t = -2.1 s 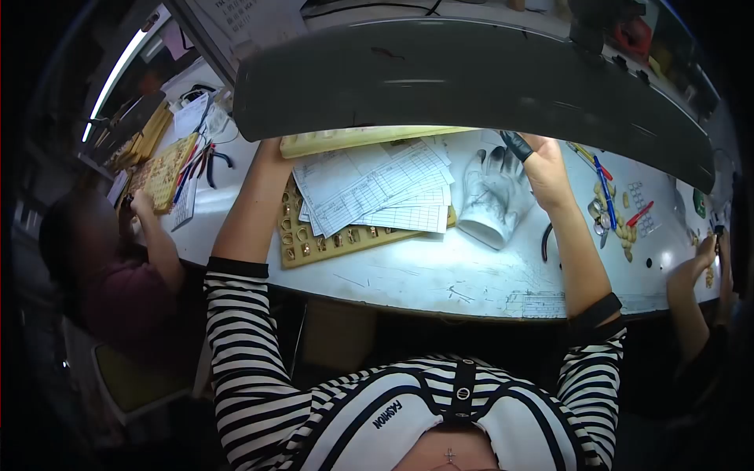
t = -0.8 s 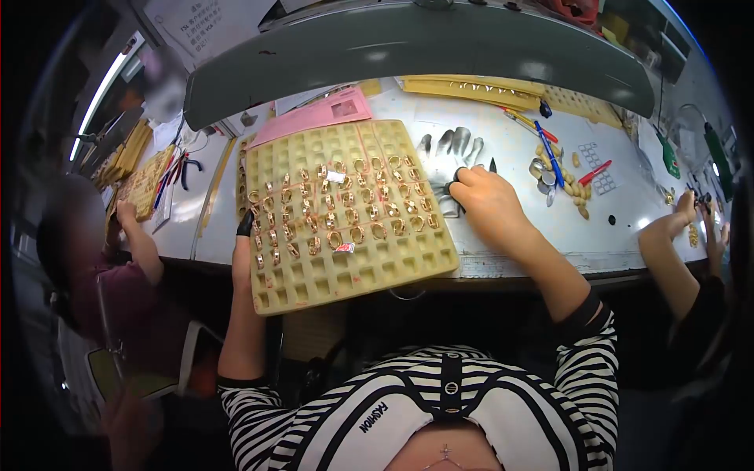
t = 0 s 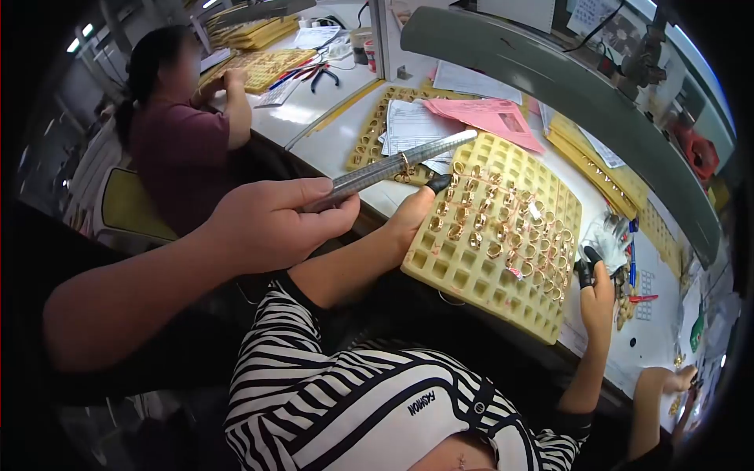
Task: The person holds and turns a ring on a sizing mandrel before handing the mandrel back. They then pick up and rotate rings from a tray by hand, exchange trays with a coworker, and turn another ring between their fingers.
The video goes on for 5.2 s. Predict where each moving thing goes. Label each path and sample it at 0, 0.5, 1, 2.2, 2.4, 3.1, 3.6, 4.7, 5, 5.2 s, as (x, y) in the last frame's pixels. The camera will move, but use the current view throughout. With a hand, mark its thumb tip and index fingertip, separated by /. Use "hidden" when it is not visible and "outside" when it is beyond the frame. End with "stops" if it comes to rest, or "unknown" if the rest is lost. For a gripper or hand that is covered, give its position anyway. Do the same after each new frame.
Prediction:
yellow tray of rings: (504, 230) (517, 235) (532, 245) (527, 241) stops
pink paper slips: (485, 119) (473, 116) (470, 130) stops
metal ring sizing mandrel: (379, 172) (379, 172) (379, 172) (365, 189) (400, 208) (452, 222) (470, 213) (458, 211) stops
gold ring with flower ornament: (405, 165) (405, 165) (405, 165) (395, 173) (433, 167) (446, 188) (461, 194) (445, 188) stops
left hand: (454, 181)/(488, 188) (458, 179)/(489, 191) (476, 177)/(500, 191) (274, 189)/(285, 199) (405, 182)/(388, 159) (438, 216)/(446, 204) (444, 195)/(459, 171) (433, 187)/(449, 175) stops
right hand: (586, 275)/(586, 260) (593, 284)/(603, 251) (603, 296)/(613, 268) (617, 300)/(633, 281) (535, 295)/(540, 273) (449, 278)/(453, 254) (483, 272)/(498, 247) (478, 273)/(491, 246) stops

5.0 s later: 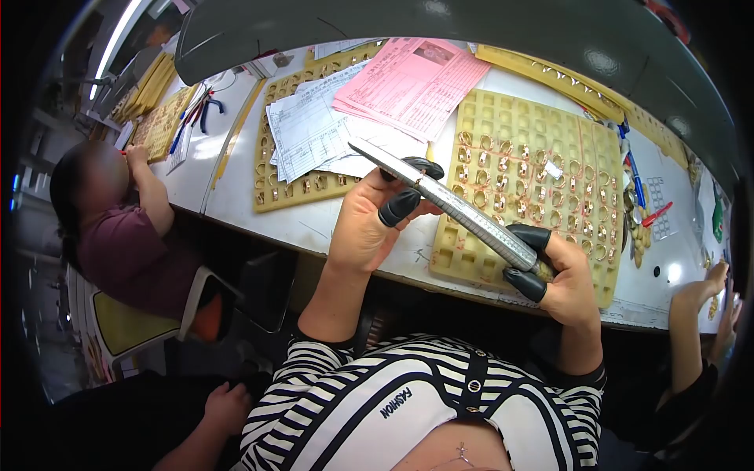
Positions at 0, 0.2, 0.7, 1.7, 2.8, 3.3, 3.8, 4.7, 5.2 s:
metal ring sizing mandrel: (449, 204) (449, 204) (451, 203) (473, 209) (452, 220) stops
gold ring with flower ornament: (421, 181) (421, 182) (424, 183) (435, 181) (440, 210) stops
left hand: (407, 198)/(419, 164) (408, 200)/(420, 167) (409, 202)/(422, 165) (412, 200)/(428, 169) (430, 233)/(447, 186) stops
right hand: (507, 275)/(508, 235) (506, 277)/(509, 237) (509, 277)/(507, 241) (533, 266)/(504, 248) (519, 276)/(525, 237) stops

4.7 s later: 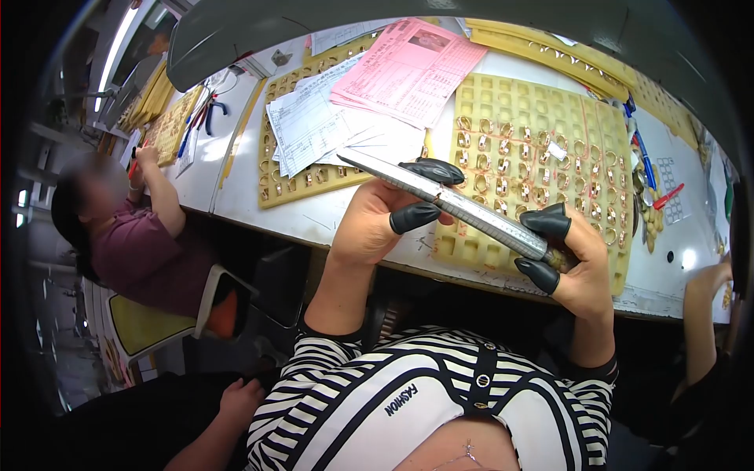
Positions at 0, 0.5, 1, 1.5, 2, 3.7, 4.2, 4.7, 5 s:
metal ring sizing mandrel: (455, 205) (454, 205) (453, 205) (455, 204) (454, 203) (321, 412) (309, 436) (149, 406) (149, 406)
gold ring with flower ornament: (438, 195) (439, 195) (436, 191) (437, 192) (435, 194) (167, 299) (144, 434) (151, 403) (128, 378)
left hand: (427, 213)/(442, 171) (427, 214)/(442, 169) (439, 215)/(433, 140) (436, 213)/(436, 140) (427, 216)/(441, 156) (167, 300)/(166, 282) (272, 467)/(260, 467) (117, 376)/(118, 382) (123, 347)/(118, 345)
right hand: (522, 263)/(527, 223) (522, 263)/(526, 223) (520, 258)/(524, 222) (521, 261)/(525, 221) (522, 260)/(528, 220) (430, 403)/(428, 381) (386, 435)/(368, 423) (415, 440)/(405, 419) (430, 443)/(427, 417)

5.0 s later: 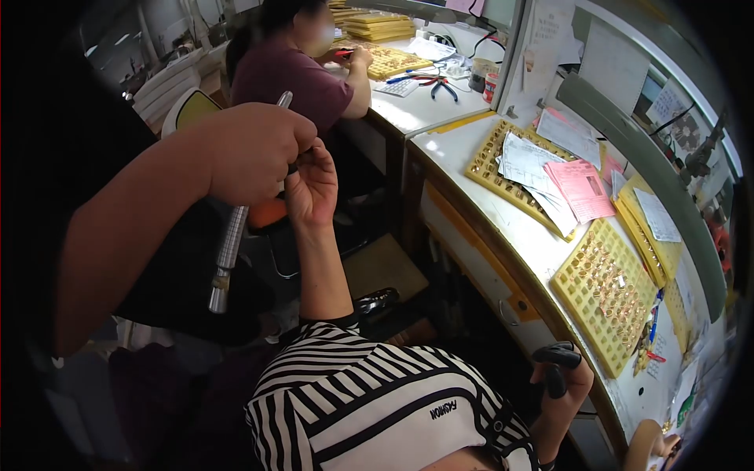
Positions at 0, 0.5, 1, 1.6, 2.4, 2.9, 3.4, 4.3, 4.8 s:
gold ring with flower ornament: (289, 112) (280, 68) hidden hidden hidden hidden hidden hidden hidden
left hand: (268, 102)/(269, 95) (282, 144)/(301, 122) (220, 201)/(253, 159) (555, 244)/(579, 240) (520, 217)/(544, 214) (383, 197)/(401, 191) (409, 153)/(427, 150) (412, 139)/(429, 139) (352, 92)/(388, 79)
right hand: (550, 367)/(543, 354) (584, 364)/(576, 353) (637, 370)/(641, 358) (662, 391)/(660, 380) (642, 367)/(642, 360) (649, 362)/(650, 355) (694, 339)/(698, 327) (671, 327)/(671, 316) (659, 323)/(659, 316)

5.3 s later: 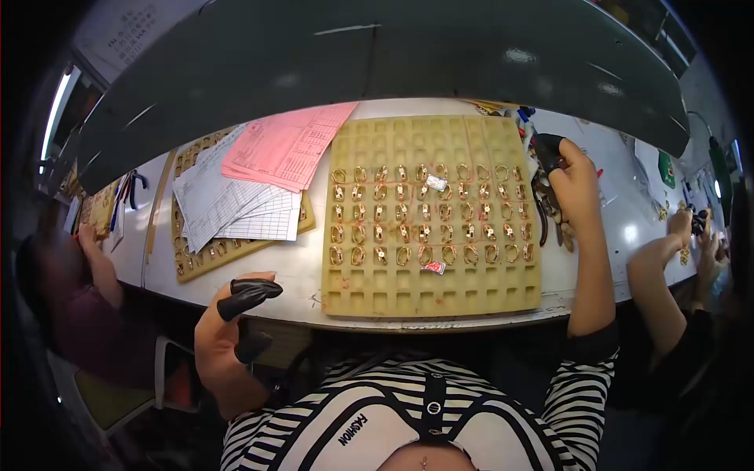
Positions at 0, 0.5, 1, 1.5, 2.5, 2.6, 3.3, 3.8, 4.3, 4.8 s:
yellow tray of rings: (431, 212) (432, 212) (433, 219) (431, 217) (406, 222) (408, 220) (412, 208) (405, 203) stops
rose gold band ring: hidden (431, 180) (431, 180) (431, 180) (431, 180) (431, 180) (431, 180) (446, 180) (442, 167) (417, 209)
left hand: (248, 348)/(258, 297) (269, 292)/(287, 247) (295, 279)/(332, 241) (329, 291)/(331, 228) (294, 141)/(321, 132) (302, 139)/(324, 131) (311, 158)/(304, 115) (376, 291)/(394, 282) (397, 228)/(400, 205) (411, 220)/(410, 203)
right hand: (553, 168)/(544, 152) (519, 156)/(522, 145) (518, 150)/(520, 126) (533, 142)/(535, 111) (514, 301)/(518, 261) (516, 297)/(519, 257) (549, 201)/(535, 187) (465, 184)/(463, 171) (455, 182)/(454, 170) (432, 220)/(426, 199)

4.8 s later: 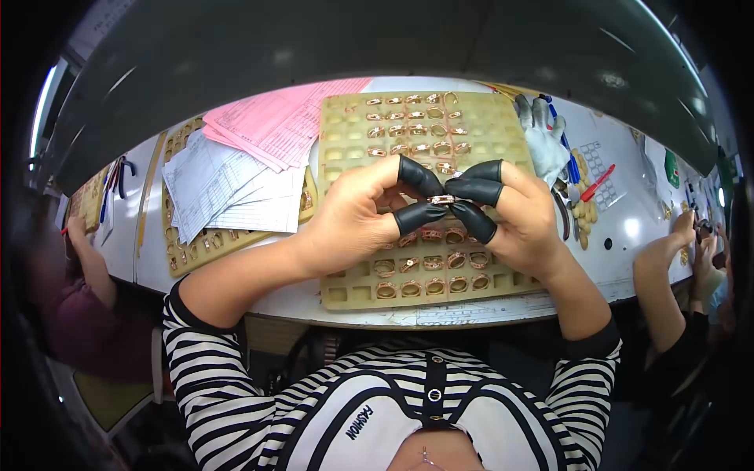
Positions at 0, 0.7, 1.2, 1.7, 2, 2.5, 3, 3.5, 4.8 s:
left hand: (436, 214)/(435, 194) (432, 219)/(438, 190) stops

